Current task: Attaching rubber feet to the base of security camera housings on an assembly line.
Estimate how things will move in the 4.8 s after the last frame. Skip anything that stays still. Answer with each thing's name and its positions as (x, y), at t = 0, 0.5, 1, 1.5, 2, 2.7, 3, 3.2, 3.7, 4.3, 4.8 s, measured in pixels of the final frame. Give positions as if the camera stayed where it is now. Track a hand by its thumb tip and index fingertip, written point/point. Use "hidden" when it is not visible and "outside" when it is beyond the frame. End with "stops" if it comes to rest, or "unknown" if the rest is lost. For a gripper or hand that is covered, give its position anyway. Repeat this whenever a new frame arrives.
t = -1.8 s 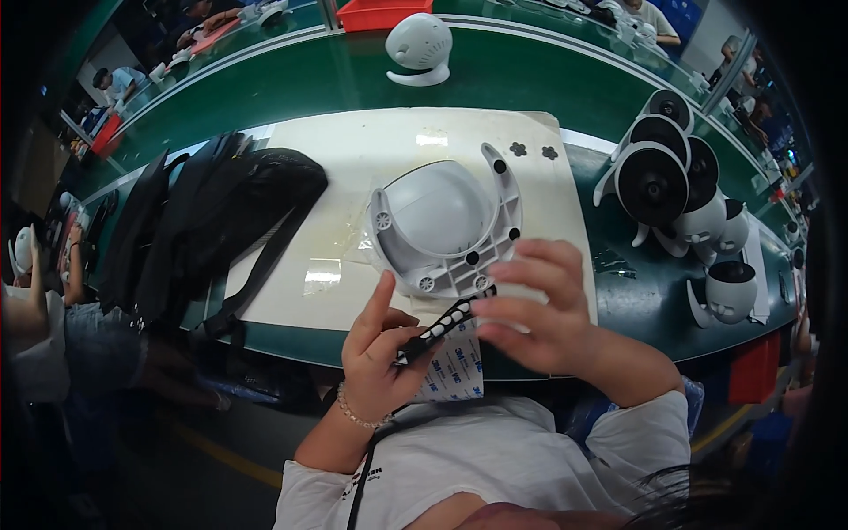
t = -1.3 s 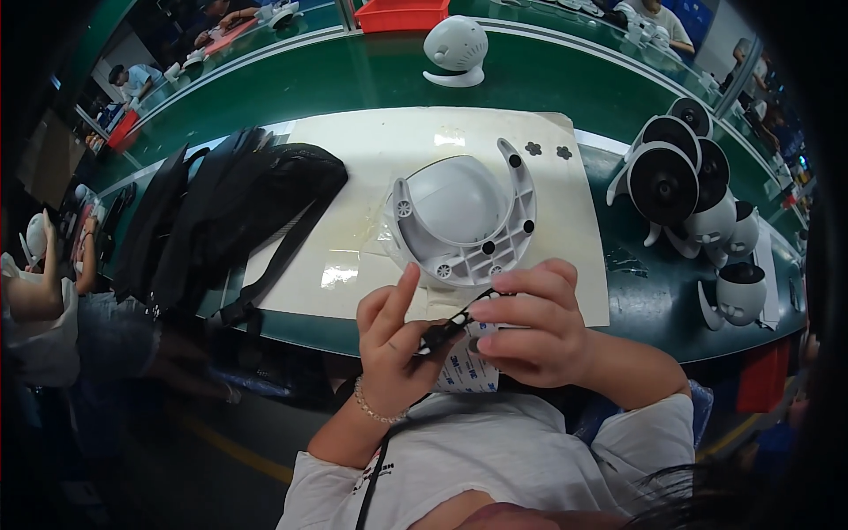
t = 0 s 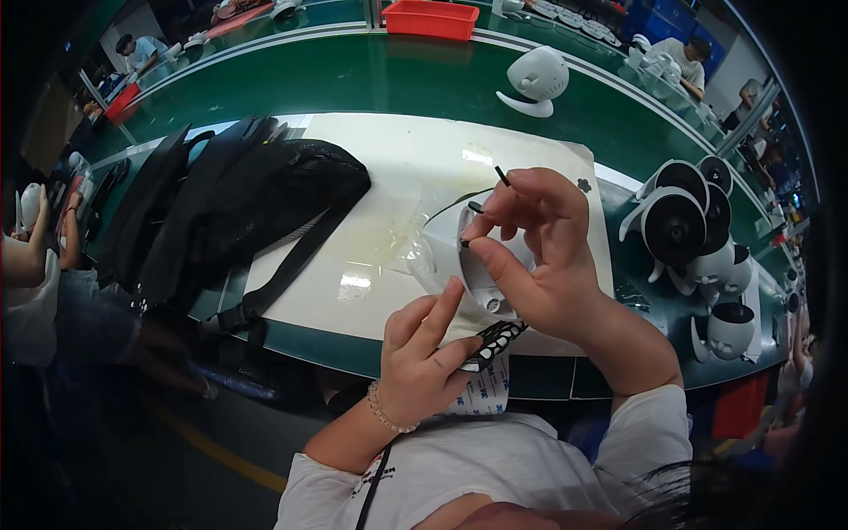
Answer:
white security camera housing: (488, 252) (488, 252) (488, 252) (488, 252) (488, 252) (488, 252) (488, 252) (488, 252) (492, 246) (556, 89) (584, 95)
white security camera housing: (537, 78) (537, 78) (537, 78) (537, 78) (537, 78) (537, 78) (537, 78) (537, 78) (537, 78) (537, 78) (662, 116)
black sheet of adhesive rubber feet: (493, 344) (483, 382) (491, 342) (486, 343) (490, 338) (482, 339) (481, 340) (479, 340) (473, 344) (463, 336) (459, 341)
round black rubber foot: (474, 207) (464, 239) (470, 235) (470, 235) (470, 235) (470, 235) (470, 235) (470, 235) (465, 236) hidden hidden
round black rubber foot: (465, 244) (429, 325) (496, 301) (494, 304) (494, 304) (494, 304) (494, 304) (494, 304) (490, 305) hidden hidden
round black rubber foot: (502, 175) (451, 253) (521, 225) (507, 264) (539, 294) (534, 310) (530, 311) (528, 312) (526, 313) hidden hidden
left hand: (465, 355)/(473, 338) (462, 362)/(476, 340) (462, 357)/(472, 338) (462, 351)/(472, 332) (460, 349)/(472, 331) (459, 347)/(468, 329) (461, 348)/(468, 331) (460, 347)/(466, 330) (463, 349)/(465, 331) (440, 350)/(431, 333) (442, 351)/(422, 332)
right hand: (487, 253)/(508, 181) (479, 304)/(454, 307) (514, 309)/(526, 224) (515, 326)/(516, 271) (549, 306)/(552, 294) (550, 317)/(552, 308) (545, 322)/(545, 308) (547, 322)/(564, 288) (543, 291)/(539, 243) (537, 114)/(540, 114) (634, 148)/(641, 150)

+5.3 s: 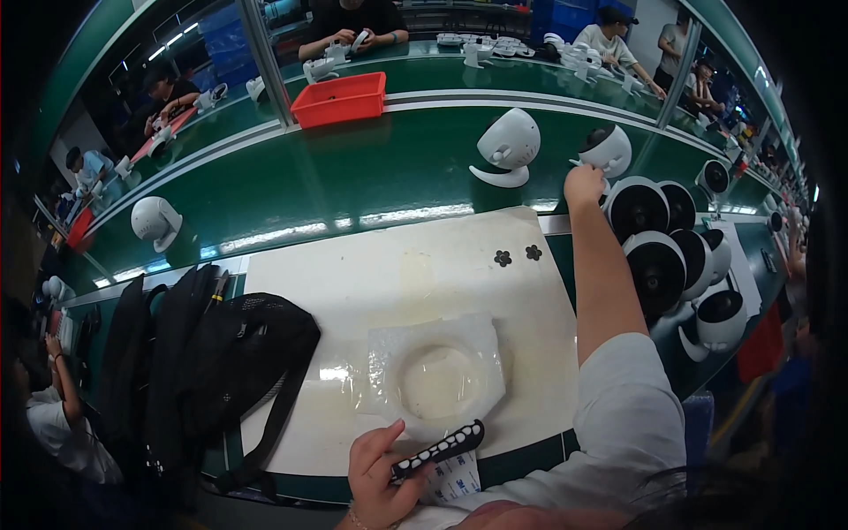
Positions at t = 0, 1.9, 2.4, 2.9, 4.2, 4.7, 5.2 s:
white security camera housing: (607, 152) (660, 489) (645, 469) (661, 481) hidden hidden hidden
white security camera housing: (156, 221) (156, 221) (156, 221) (156, 221) (156, 221) (270, 169) (294, 162)
black sheet of adhesive rubber feet: (440, 452) (362, 422) (405, 432) (353, 412) (336, 454) (346, 460) (345, 459)
left hand: (427, 466)/(410, 455) (350, 431)/(322, 416) (387, 486)/(388, 458) (345, 416)/(326, 400) (333, 465)/(316, 456) (344, 468)/(326, 465) (340, 467)/(325, 454)
right hand: (574, 176)/(578, 177) (653, 467)/(650, 467) (619, 467)/(619, 465) (632, 480)/(637, 475) (261, 280)/(257, 267) (249, 223)/(268, 191) (261, 217)/(280, 190)

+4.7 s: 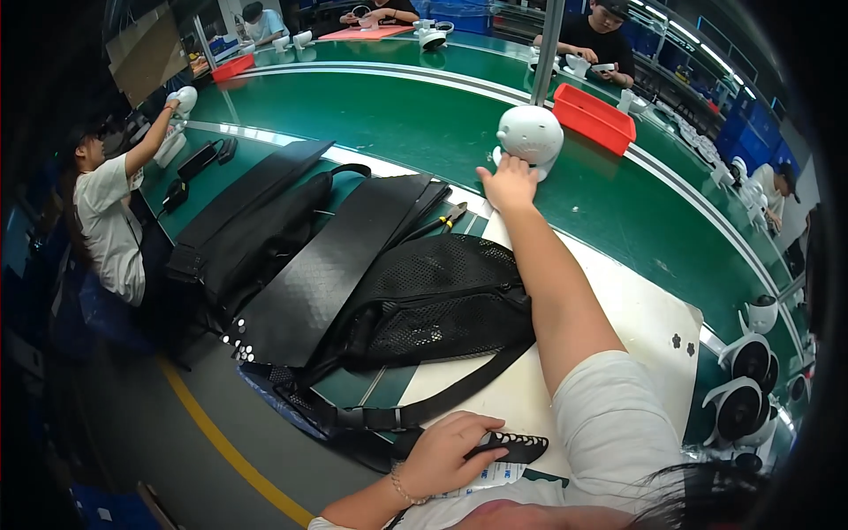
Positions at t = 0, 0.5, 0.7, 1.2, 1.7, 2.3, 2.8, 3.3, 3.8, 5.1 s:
white security camera housing: (529, 139) (553, 150) (580, 151) (672, 351) (633, 402) stops
black sheet of adhesive rubber feet: (510, 447) (512, 446) (512, 445) (520, 485) (604, 480) (613, 477) (613, 480) (617, 479) (596, 474) (607, 478)
left hand: (501, 454)/(483, 444) (502, 452)/(489, 433) (505, 450)/(495, 430) (508, 491)/(497, 482) (593, 489)/(597, 471) (601, 480)/(595, 473) (600, 478)/(592, 475) (597, 480)/(589, 474) (585, 472)/(597, 465) (587, 476)/(600, 468)
right hand: (480, 170)/(509, 155) (494, 172)/(518, 161) (538, 181)/(550, 172) (725, 322)/(707, 329) (679, 450)/(724, 417) (648, 478)/(659, 466) (647, 481)/(666, 490) (643, 494)/(657, 504) (688, 384)/(720, 348) (658, 435)/(670, 423)

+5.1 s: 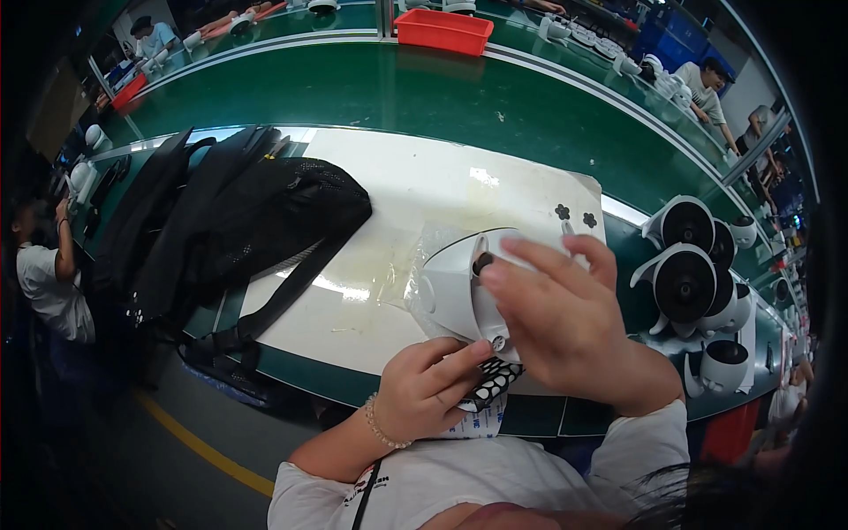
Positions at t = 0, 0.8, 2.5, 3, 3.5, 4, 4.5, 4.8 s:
black sheet of adhesive rubber feet: (490, 384) (491, 377) (488, 398) (484, 397) (493, 373) (489, 369) (441, 353) (434, 353)
left hand: (465, 384)/(471, 371) (461, 387)/(472, 369) (486, 408)/(459, 403) (482, 409)/(466, 394) (481, 380)/(459, 373) (477, 374)/(459, 368) (444, 355)/(427, 347) (439, 343)/(430, 321)
right hand: (516, 310)/(499, 280) (510, 343)/(513, 333) (507, 424)/(526, 423) (526, 405)/(547, 390) (546, 335)/(570, 293) (552, 354)/(576, 297) (523, 344)/(541, 294) (517, 354)/(538, 321)

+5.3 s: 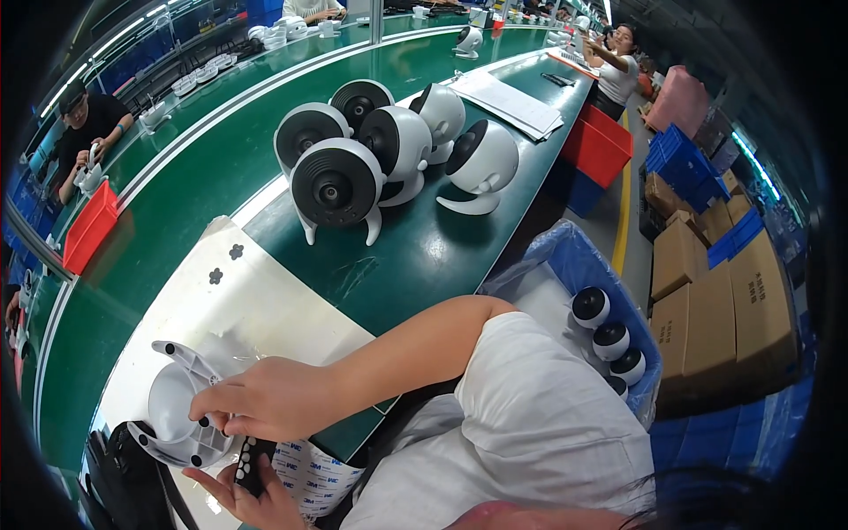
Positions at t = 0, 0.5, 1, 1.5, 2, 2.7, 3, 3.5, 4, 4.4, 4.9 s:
white security camera housing: (179, 404) (179, 404) (179, 404) (179, 404) (179, 404) (179, 404) (179, 404) (168, 361) (152, 225) (215, 146) (215, 146)
black sheet of adhesive rubber feet: (254, 465) (253, 466) (255, 465) (283, 441) (280, 449) (281, 440) (281, 440) (284, 471) (280, 477) stops
white security camera with black face: (337, 184) (337, 184) (337, 184) (337, 184) (337, 184) (337, 184) (337, 184) (337, 184) (337, 184) (337, 184) (279, 145)
white security camera with black face: (311, 134) (311, 134) (311, 134) (311, 134) (311, 134) (311, 134) (311, 134) (311, 134) (311, 134) (311, 134) (292, 105)
left hand: (248, 459)/(218, 454) (247, 459)/(219, 454) (249, 457)/(226, 457) (284, 450)/(262, 458) (282, 448)/(259, 454) (283, 448)/(260, 456) (284, 451)/(263, 461) (291, 481)/(267, 493) (284, 490)/(266, 490) (284, 492)/(246, 480) (280, 487)/(253, 484)
right hand: (235, 431)/(203, 412) (232, 432)/(200, 408) (236, 436)/(208, 423) (254, 414)/(217, 381) (275, 421)/(238, 428) (250, 374)/(240, 367) (259, 376)/(236, 355) (149, 315)/(157, 323) (167, 289)/(168, 271) (365, 229)/(346, 154) (294, 180)/(276, 128)

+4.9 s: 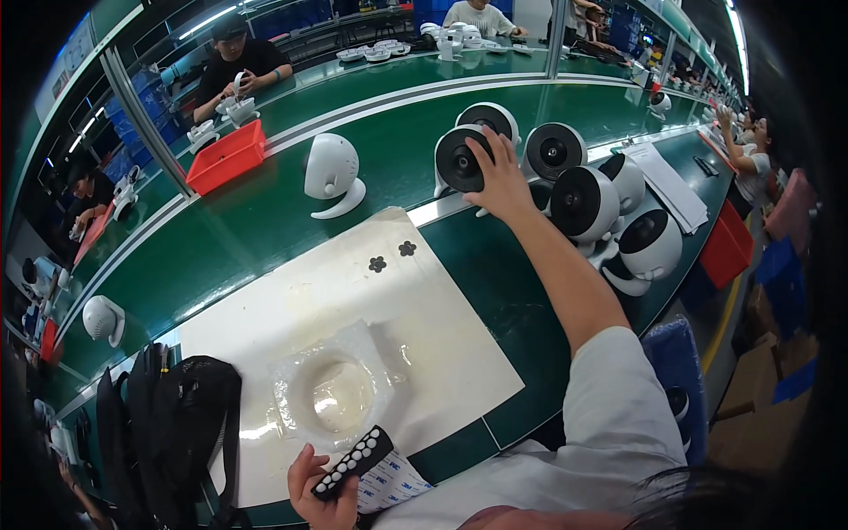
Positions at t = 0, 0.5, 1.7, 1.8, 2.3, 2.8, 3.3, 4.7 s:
black sheet of adhesive rubber feet: (355, 464) (349, 467) (328, 470) (317, 472) (321, 478) (310, 476) (314, 479) (299, 466)
white security camera with black face: (466, 159) (452, 128) (501, 115) stops
white security camera with black face: (488, 125) (499, 117) (540, 108) stops
white security camera with black face: (583, 203) (583, 203) (526, 210) (405, 172) (306, 172) (343, 158) stops
white security camera with black face: (554, 151) (554, 151) (554, 151) (554, 151) (554, 151) (548, 160) (440, 162) (351, 167)
left hand: (353, 476)/(325, 463) (349, 479)/(294, 447) (328, 484)/(289, 456) (318, 485)/(281, 458) (313, 486)/(297, 464) (311, 487)/(298, 473) (312, 486)/(293, 470) (295, 471)/(281, 459)
right hand: (469, 197)/(469, 141) (447, 160)/(463, 123) (518, 222)/(534, 170) (430, 185)/(447, 122) (317, 178)/(355, 132) (539, 148)/(572, 130) (459, 132)/(462, 115) (586, 175)/(614, 153)

